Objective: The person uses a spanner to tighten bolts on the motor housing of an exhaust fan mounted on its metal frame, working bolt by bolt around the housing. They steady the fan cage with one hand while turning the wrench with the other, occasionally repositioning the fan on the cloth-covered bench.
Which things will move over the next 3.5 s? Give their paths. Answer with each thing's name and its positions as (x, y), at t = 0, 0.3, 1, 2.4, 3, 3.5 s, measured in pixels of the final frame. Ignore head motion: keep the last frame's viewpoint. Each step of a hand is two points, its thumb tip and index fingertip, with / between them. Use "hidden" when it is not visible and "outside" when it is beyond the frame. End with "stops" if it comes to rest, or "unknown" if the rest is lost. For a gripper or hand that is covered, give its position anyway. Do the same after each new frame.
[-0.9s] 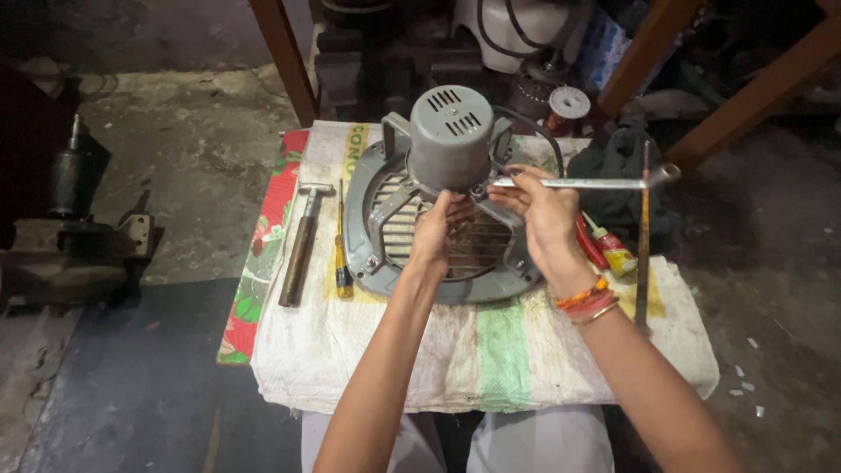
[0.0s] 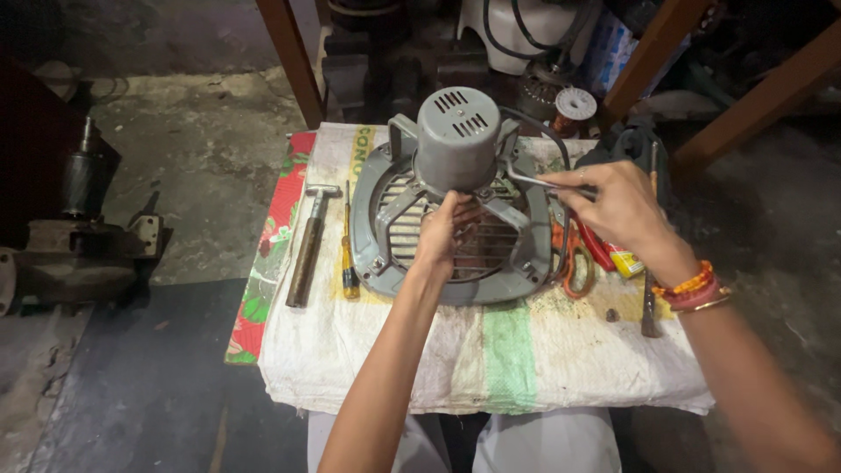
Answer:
long silver spanner: (587, 192) (589, 187) (555, 166) (559, 160) (602, 171) (542, 151)
right hand: (562, 196)/(547, 178) (565, 194)/(545, 186) (543, 167)/(533, 181) (537, 174)/(519, 165) (548, 175)/(535, 162) (538, 164)/(519, 157)

